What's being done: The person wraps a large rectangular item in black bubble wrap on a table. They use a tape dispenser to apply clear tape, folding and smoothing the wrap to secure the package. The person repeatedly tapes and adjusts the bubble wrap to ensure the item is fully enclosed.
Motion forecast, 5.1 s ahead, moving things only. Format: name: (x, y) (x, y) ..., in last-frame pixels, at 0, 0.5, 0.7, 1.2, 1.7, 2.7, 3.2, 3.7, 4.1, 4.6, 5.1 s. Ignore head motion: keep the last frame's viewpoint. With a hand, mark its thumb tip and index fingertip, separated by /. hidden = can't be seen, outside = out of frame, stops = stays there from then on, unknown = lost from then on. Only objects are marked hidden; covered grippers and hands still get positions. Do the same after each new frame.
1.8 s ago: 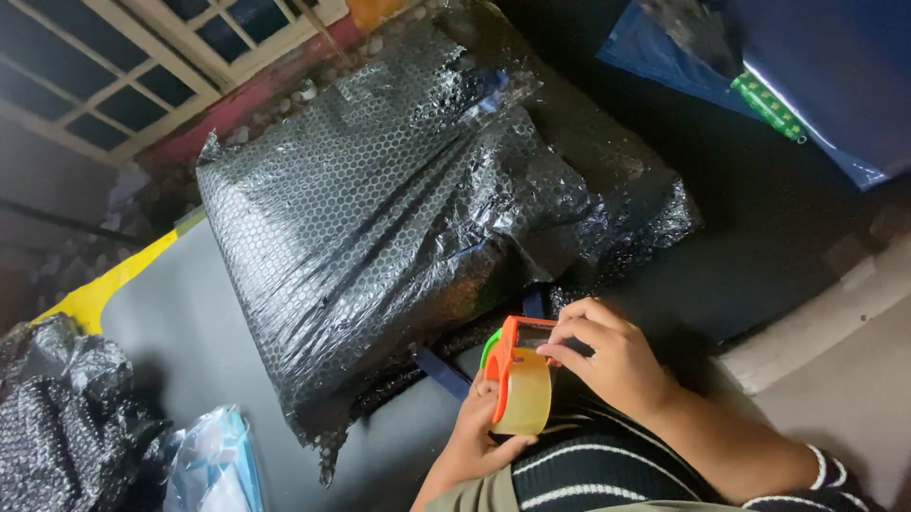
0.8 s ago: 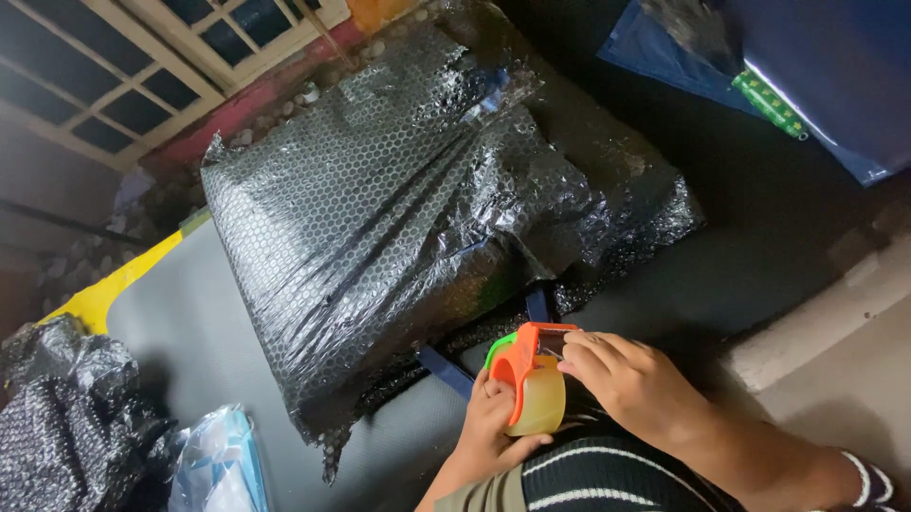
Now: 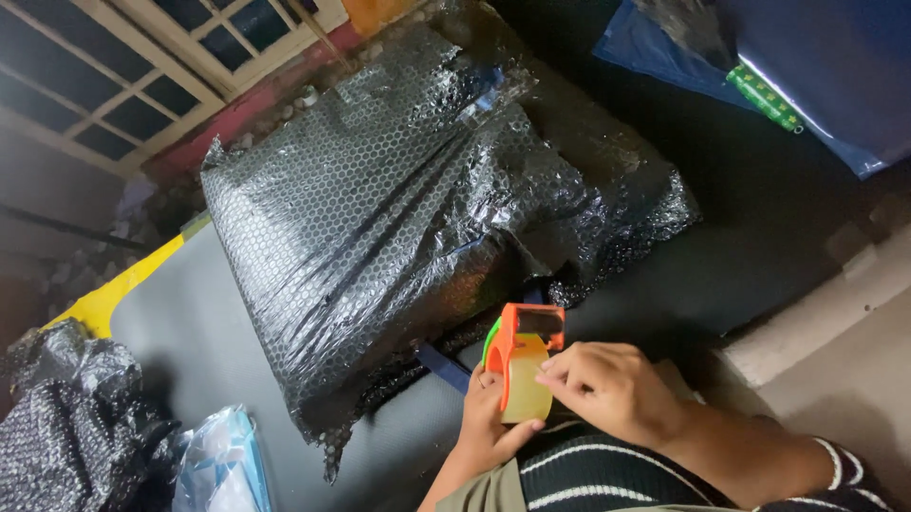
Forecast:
orange and green tape dispenser with tape roll: (521, 366) (526, 372) (532, 374) (539, 375) (546, 382) (533, 385) (534, 385) (535, 384) (515, 376) stops
piece of clear tape: hidden (574, 342) (573, 304) (568, 310) (592, 320) (831, 274) (808, 279) (810, 292) stops
left hand: (538, 417)/(531, 384) (540, 430)/(530, 408) (538, 433)/(531, 407) (542, 434)/(528, 411) (549, 440)/(527, 420) (539, 443)/(531, 410) (537, 443)/(530, 414) (544, 445)/(536, 404) (536, 434)/(526, 386) (539, 430)/(525, 386) (539, 440)/(530, 401)
right hand: (539, 382)/(558, 379) (584, 346)/(650, 335) (583, 296)/(626, 275) (556, 313)/(584, 286) (579, 324)/(610, 307) (832, 274)/(855, 315) (801, 280)/(833, 320) (833, 306)/(871, 312) (533, 364)/(538, 333) (534, 357)/(540, 361) (533, 391)/(566, 392)

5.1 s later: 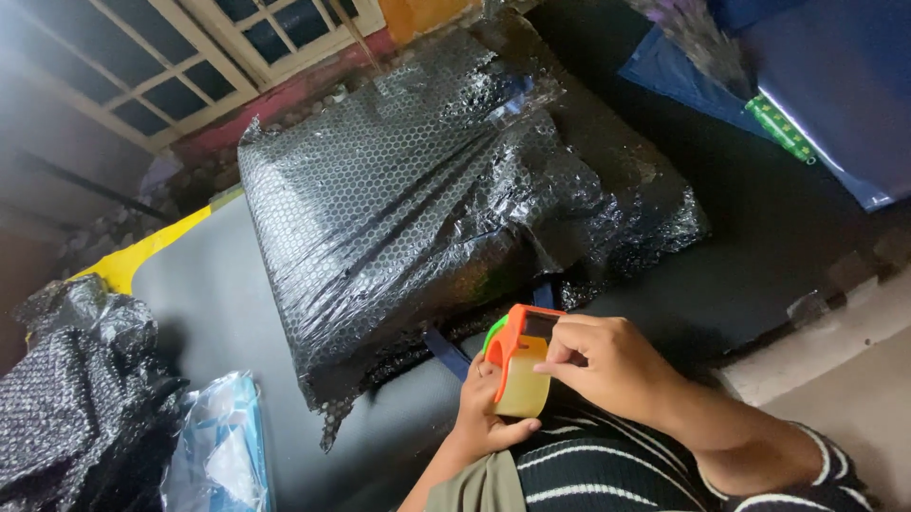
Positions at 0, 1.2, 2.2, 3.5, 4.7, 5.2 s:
orange and green tape dispenser with tape roll: (517, 363) (540, 370) (532, 377) (525, 370) (533, 380) (539, 383)
piece of clear tape: hidden (571, 309) (769, 327) (766, 337) stops
piece of clear tape: hidden hidden hidden hidden (636, 379) (591, 318)
left hand: (538, 420)/(532, 385) (544, 422)/(520, 406) (538, 430)/(527, 403) (540, 425)/(534, 389) (544, 436)/(538, 394) (548, 436)/(545, 411)
right hand: (537, 369)/(570, 371) (557, 309)/(587, 309) (784, 328)/(791, 355) (545, 346)/(551, 327) (582, 364)/(615, 369) (553, 310)/(587, 293)

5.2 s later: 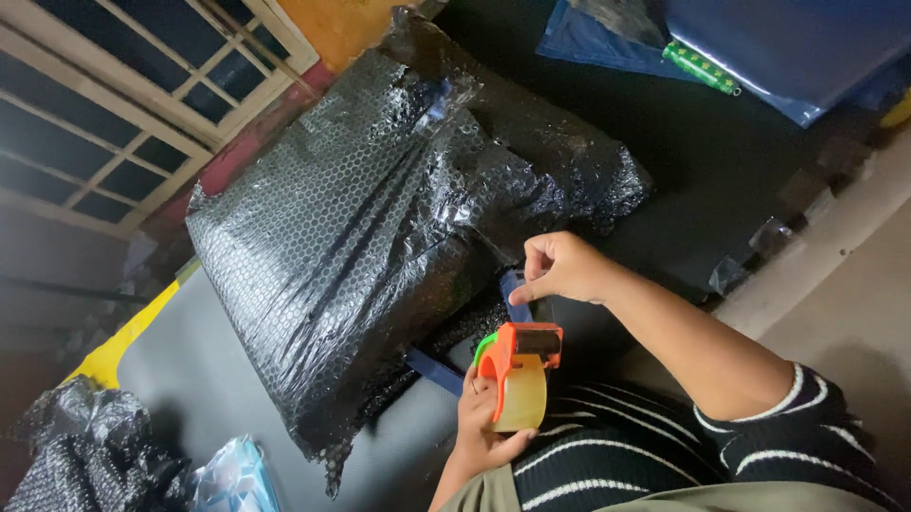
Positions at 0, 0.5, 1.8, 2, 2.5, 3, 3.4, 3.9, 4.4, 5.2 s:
orange and green tape dispenser with tape roll: (515, 377) (516, 372) (520, 372) (520, 369) (501, 372) (504, 363) (498, 357) (510, 373) (505, 365) (503, 366)
piece of clear tape: (530, 306) (548, 307) (696, 308) stops
piece of clear tape: hidden hidden hidden hidden hidden hidden hidden (531, 352) (526, 296) (591, 313)
left hand: (533, 427)/(527, 403) (532, 427)/(519, 412) (533, 426)/(524, 404) (534, 423)/(527, 397) (529, 419)/(518, 380) (527, 416)/(514, 386) (521, 414)/(506, 375) (530, 422)/(525, 384) (522, 423)/(513, 395) (512, 421)/(507, 403)
right hand: (512, 301)/(539, 277) (545, 297)/(573, 296) (674, 307)/(682, 327) (640, 345)/(660, 362) (516, 351)/(518, 329) (522, 340)/(517, 346) (504, 362)/(514, 351) (526, 340)/(554, 344) (515, 281)/(536, 270) (596, 304)/(622, 309)

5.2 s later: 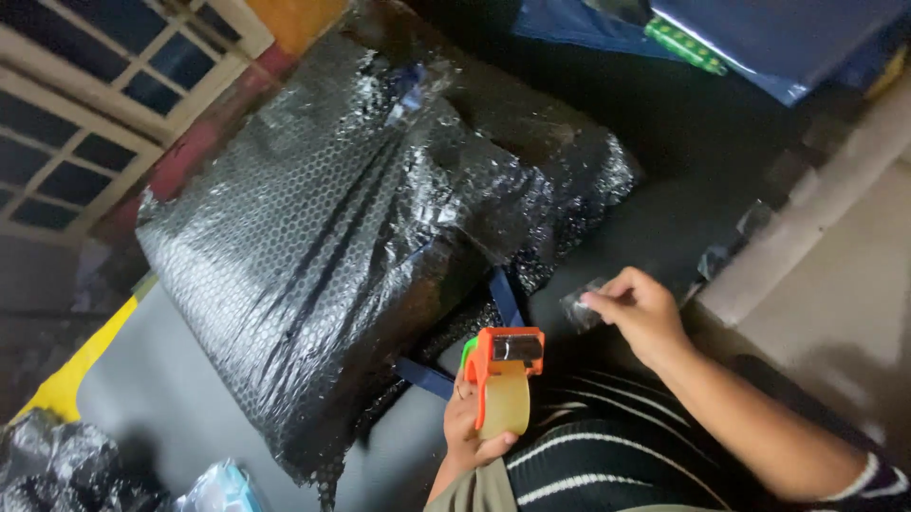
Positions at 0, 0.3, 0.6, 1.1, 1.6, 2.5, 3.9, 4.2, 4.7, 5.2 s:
orange and green tape dispenser with tape roll: (500, 380) (507, 380) (506, 383) (505, 382) (316, 478) outside stops
large package in black bubble wrap: (370, 236) (370, 236) (370, 236) (370, 236) (370, 236) (370, 236) (353, 226) (351, 221) (358, 215) (362, 210)
piece of clear tape: (582, 307) (668, 315) (647, 323) (647, 322) hidden hidden hidden hidden hidden hidden
left hand: (511, 432)/(504, 411) (516, 431)/(507, 400) (517, 437)/(507, 412) (514, 436)/(502, 413) (348, 445)/(343, 459) (395, 384)/(380, 378) (434, 331)/(434, 331) (440, 331)/(438, 325) (440, 319)/(436, 298) (497, 356)/(456, 309)
right hand: (587, 298)/(613, 302) (673, 314)/(688, 329) (649, 315)/(662, 332) (631, 326)/(643, 333) (592, 353)/(620, 347) (567, 369)/(520, 352) (512, 139)/(479, 137) (510, 224)/(507, 169) (511, 222)/(518, 221) (487, 328)/(468, 269)

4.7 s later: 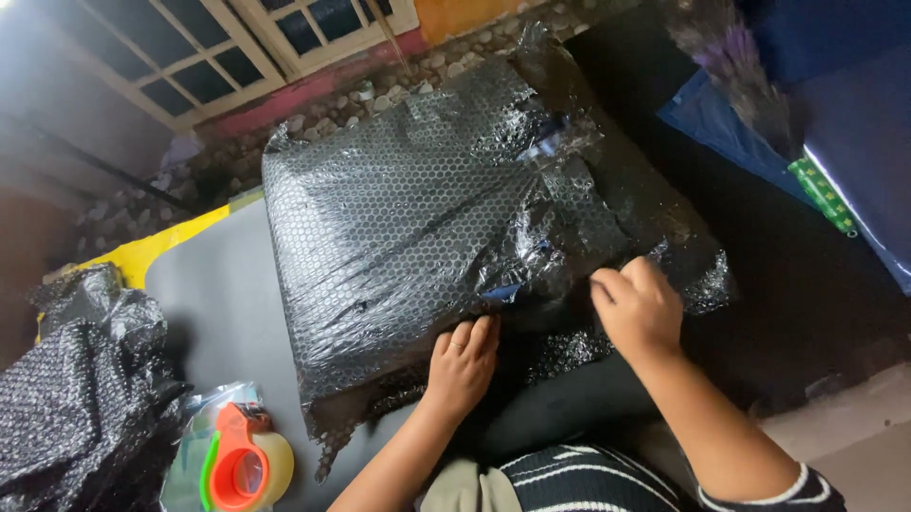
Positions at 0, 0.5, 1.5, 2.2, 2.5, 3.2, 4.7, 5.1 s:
large package in black bubble wrap: (464, 220) (468, 217) (475, 223) (480, 216) (482, 218) (482, 219) (476, 225) (476, 224)
piece of clear tape: (893, 358) (893, 358) (893, 358) (893, 358) (893, 358) (893, 358) (500, 282) (500, 285)
left hand: (491, 341)/(496, 321) (527, 397)/(507, 338) (490, 335)/(491, 327) (477, 285)/(481, 281) (494, 299)/(498, 287) (492, 295)/(497, 289) (489, 291)/(483, 295) (485, 292)/(480, 298)
right hand: (593, 284)/(600, 287) (529, 369)/(534, 308) (522, 297)/(513, 291) (512, 281)/(523, 260) (510, 280)/(523, 262) outside/(877, 383) (503, 295)/(521, 289) (504, 300)/(504, 297)

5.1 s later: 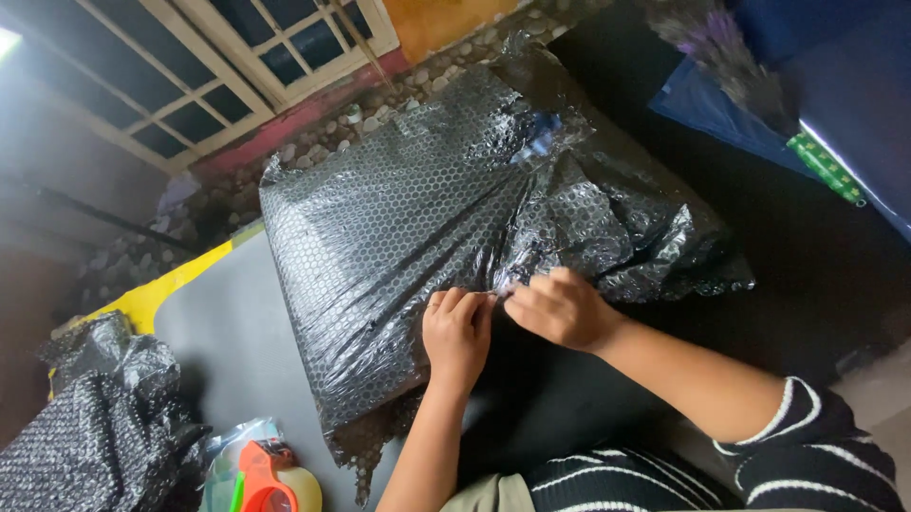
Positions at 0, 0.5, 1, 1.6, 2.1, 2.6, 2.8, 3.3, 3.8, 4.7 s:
left hand: (490, 299)/(486, 305) (478, 305)/(484, 293) (339, 403)/(302, 384) (363, 419)/(327, 396) (390, 458)/(380, 448) (416, 424)/(403, 399) (398, 418)/(401, 395) (394, 415)/(399, 406) (391, 403)/(379, 389) (381, 406)/(357, 385)
right hand: (509, 304)/(509, 302) (501, 302)/(496, 283) (557, 273)/(542, 265) (503, 306)/(502, 295) (454, 413)/(424, 407) (413, 416)/(421, 418) (396, 406)/(404, 407) (385, 377)/(389, 383) (409, 373)/(411, 368) unknown

